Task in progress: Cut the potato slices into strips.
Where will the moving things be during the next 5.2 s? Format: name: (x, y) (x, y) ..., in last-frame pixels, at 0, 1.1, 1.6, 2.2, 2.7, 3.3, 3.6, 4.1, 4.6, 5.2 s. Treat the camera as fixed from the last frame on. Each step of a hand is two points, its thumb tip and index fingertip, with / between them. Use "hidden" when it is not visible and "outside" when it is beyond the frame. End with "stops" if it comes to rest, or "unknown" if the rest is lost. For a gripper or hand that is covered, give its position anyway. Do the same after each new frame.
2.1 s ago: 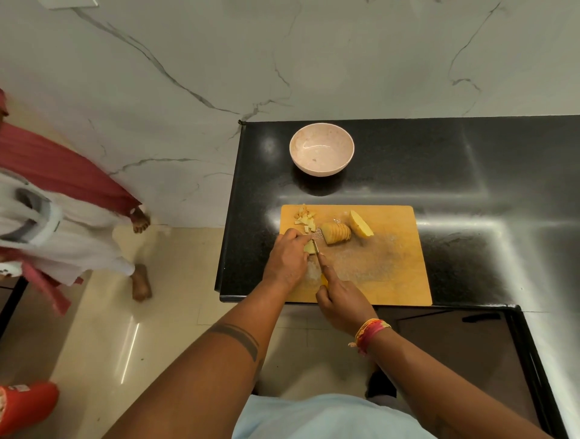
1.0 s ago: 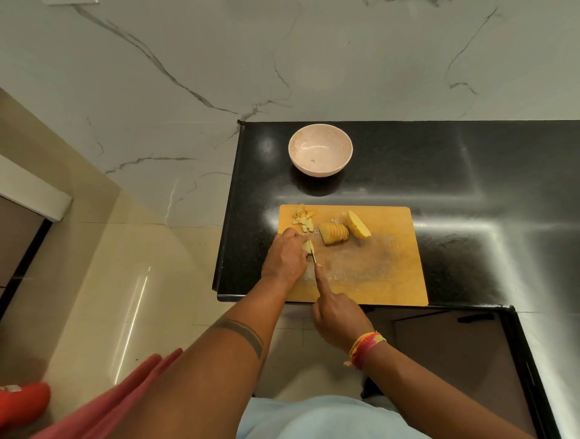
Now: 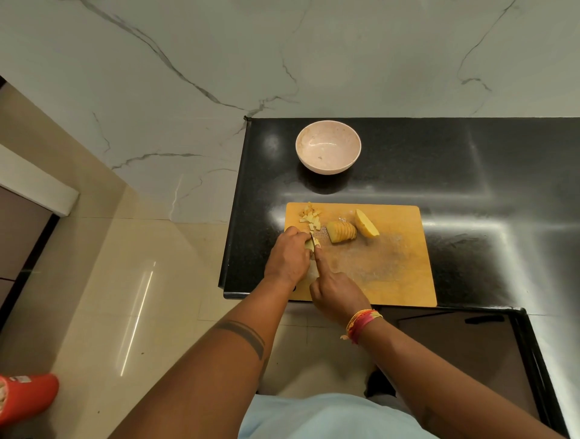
yellow-handled knife: (315, 251) (311, 250) (317, 265) (308, 252) (312, 263) (326, 259) (322, 247) (334, 248) (334, 244) (345, 240)
small stack of potato slices: (311, 243) (311, 243) (311, 245) (310, 244) (310, 245) (310, 244) (312, 231) (312, 225) (317, 220) hidden
left hand: (308, 246)/(307, 232) (304, 246)/(303, 234) (306, 248)/(302, 235) (301, 247)/(300, 238) (301, 246)/(299, 238) (310, 252)/(301, 233) (310, 236)/(303, 220) (324, 256)/(323, 242) (318, 226)/(317, 220) (334, 234)/(333, 217)
right hand: (316, 278)/(319, 244) (314, 277)/(316, 242) (321, 305)/(324, 263) (311, 279)/(312, 244) (316, 300)/(318, 260) (325, 296)/(333, 256) (319, 278)/(328, 241) (332, 278)/(339, 240) (332, 271)/(340, 233) (342, 273)/(349, 235)

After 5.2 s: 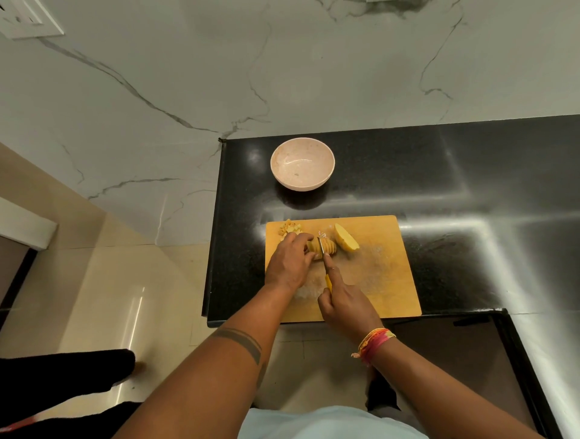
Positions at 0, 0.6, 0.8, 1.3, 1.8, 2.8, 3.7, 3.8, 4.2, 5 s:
yellow-handled knife: (324, 258) (318, 263) (319, 266) (318, 278) (314, 273) (320, 287) (313, 275) (310, 272) (309, 271) (316, 281)
small stack of potato slices: (314, 246) (308, 252) (311, 264) (310, 273) (307, 267) stops
left hand: (315, 252)/(312, 234) (308, 258)/(304, 242) (310, 271)/(305, 257) (311, 279)/(305, 257) (307, 271)/(304, 250) (308, 272)/(303, 252) (303, 270)/(299, 252) stops
right hand: (325, 291)/(329, 252) (320, 295)/(322, 255) (320, 299)/(322, 259) (323, 310)/(323, 270) (318, 303)/(318, 263) (327, 331)/(328, 287) (316, 305)/(318, 266) (314, 301)/(316, 264) (313, 302)/(315, 265) (320, 317)/(320, 275)

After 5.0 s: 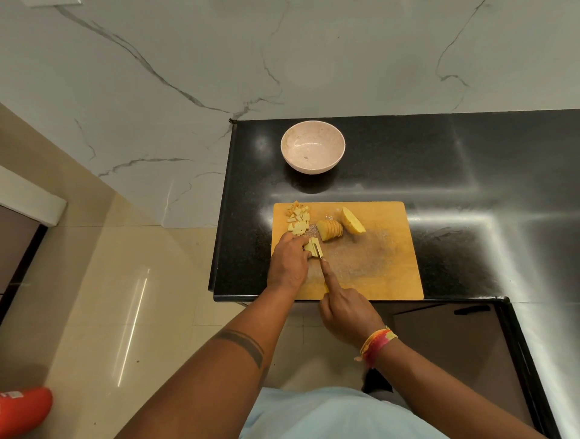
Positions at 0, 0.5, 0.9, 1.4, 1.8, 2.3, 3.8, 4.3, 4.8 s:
yellow-handled knife: (322, 261) (312, 252) (319, 267) (337, 265) (333, 263) (320, 260) (314, 246) (319, 261) (318, 259)
left hand: (307, 250)/(304, 236) (304, 249)/(305, 238) (306, 249)/(305, 238) (323, 248)/(307, 234) (310, 253)/(313, 236) (307, 253)/(303, 232) (309, 246)/(306, 230) (309, 245)/(306, 230) (306, 248)/(303, 230)
right hand: (323, 295)/(326, 255) (316, 280)/(316, 246) (324, 304)/(325, 264) (340, 295)/(341, 255) (336, 293)/(338, 254) (322, 293)/(325, 252) (314, 277)/(319, 242) (322, 299)/(326, 258) (321, 291)/(323, 251)

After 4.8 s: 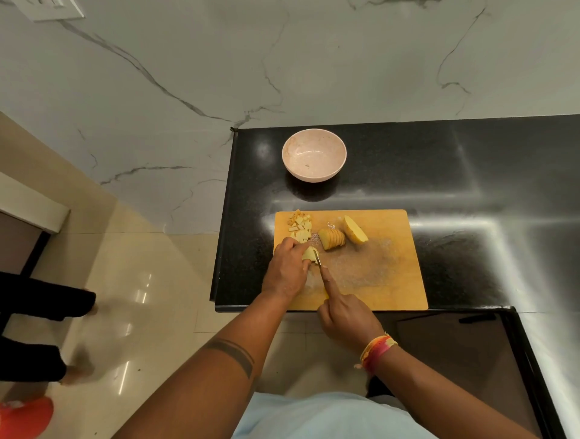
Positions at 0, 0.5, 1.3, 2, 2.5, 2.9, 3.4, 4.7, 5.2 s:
yellow-handled knife: (321, 269) (313, 259) (316, 267) (312, 267) (316, 274) (306, 263) (309, 270) (320, 253) (325, 256)
small stack of potato slices: (310, 254) (310, 254) (309, 255) (309, 255) (309, 255) (310, 255) (309, 255) (304, 240) (305, 236)
left hand: (308, 257)/(305, 239) (307, 254)/(305, 240) (303, 257)/(301, 242) (303, 255)/(300, 241) (302, 259)/(301, 245) (296, 257)/(297, 248) (300, 256)/(298, 248) (301, 245)/(300, 236) (306, 244)/(305, 237)
right hand: (323, 302)/(326, 261) (314, 289)/(317, 253) (318, 300)/(321, 261) (314, 300)/(316, 262) (319, 311)/(322, 269) (308, 291)/(310, 256) (313, 305)/(314, 267) (317, 288)/(326, 248) (324, 288)/(332, 250)

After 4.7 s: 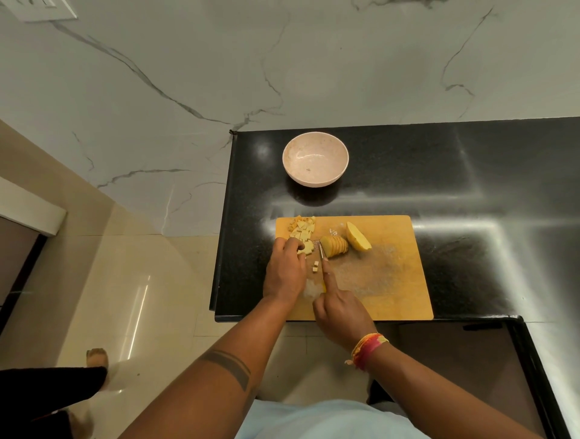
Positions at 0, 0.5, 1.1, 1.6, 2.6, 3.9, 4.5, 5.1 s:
yellow-handled knife: (323, 262) (328, 265) (325, 262) (343, 261) (342, 270) (324, 268) (330, 292) (324, 278)
small stack of potato slices: (326, 246) (326, 246) (326, 246) (330, 242) (326, 262) (319, 267) stops
left hand: (303, 253)/(302, 243) (308, 251)/(307, 245) (313, 249)/(312, 245) (331, 248)/(328, 225) (327, 265)/(325, 246) (317, 271)/(319, 255) (319, 273)/(318, 259) (314, 271)/(315, 264)
right hand: (319, 298)/(328, 256) (327, 298)/(334, 258) (324, 295)/(331, 255) (340, 293)/(347, 254) (345, 301)/(344, 259) (323, 299)/(330, 263) (329, 335)/(336, 292) (323, 309)/(330, 271)

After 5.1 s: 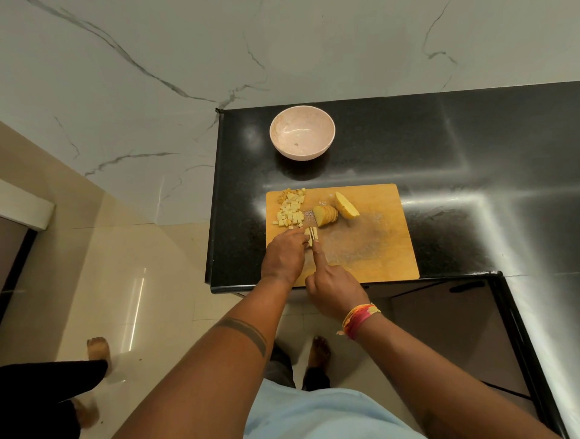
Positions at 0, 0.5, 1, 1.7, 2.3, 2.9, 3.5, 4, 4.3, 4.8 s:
yellow-handled knife: (314, 244) (314, 246) (318, 260) (309, 240) (317, 263) (308, 243) (316, 262) (333, 252) (334, 255) (328, 254)
left hand: (305, 240)/(306, 234) (306, 239)/(308, 238) (305, 239)/(306, 238) (304, 238)/(305, 237) (304, 239)/(305, 238) (302, 240)/(304, 238) (301, 239)/(303, 237) (321, 240)/(306, 224) (305, 246)/(313, 225) (308, 244)/(302, 223)
right hand: (314, 273)/(320, 238) (313, 278)/(319, 241) (321, 303)/(325, 261) (309, 267)/(315, 235) (320, 303)/(323, 262) (309, 272)/(313, 238) (321, 299)/(322, 259) (333, 279)/(337, 242) (336, 282)/(339, 245) (330, 280)/(331, 242)

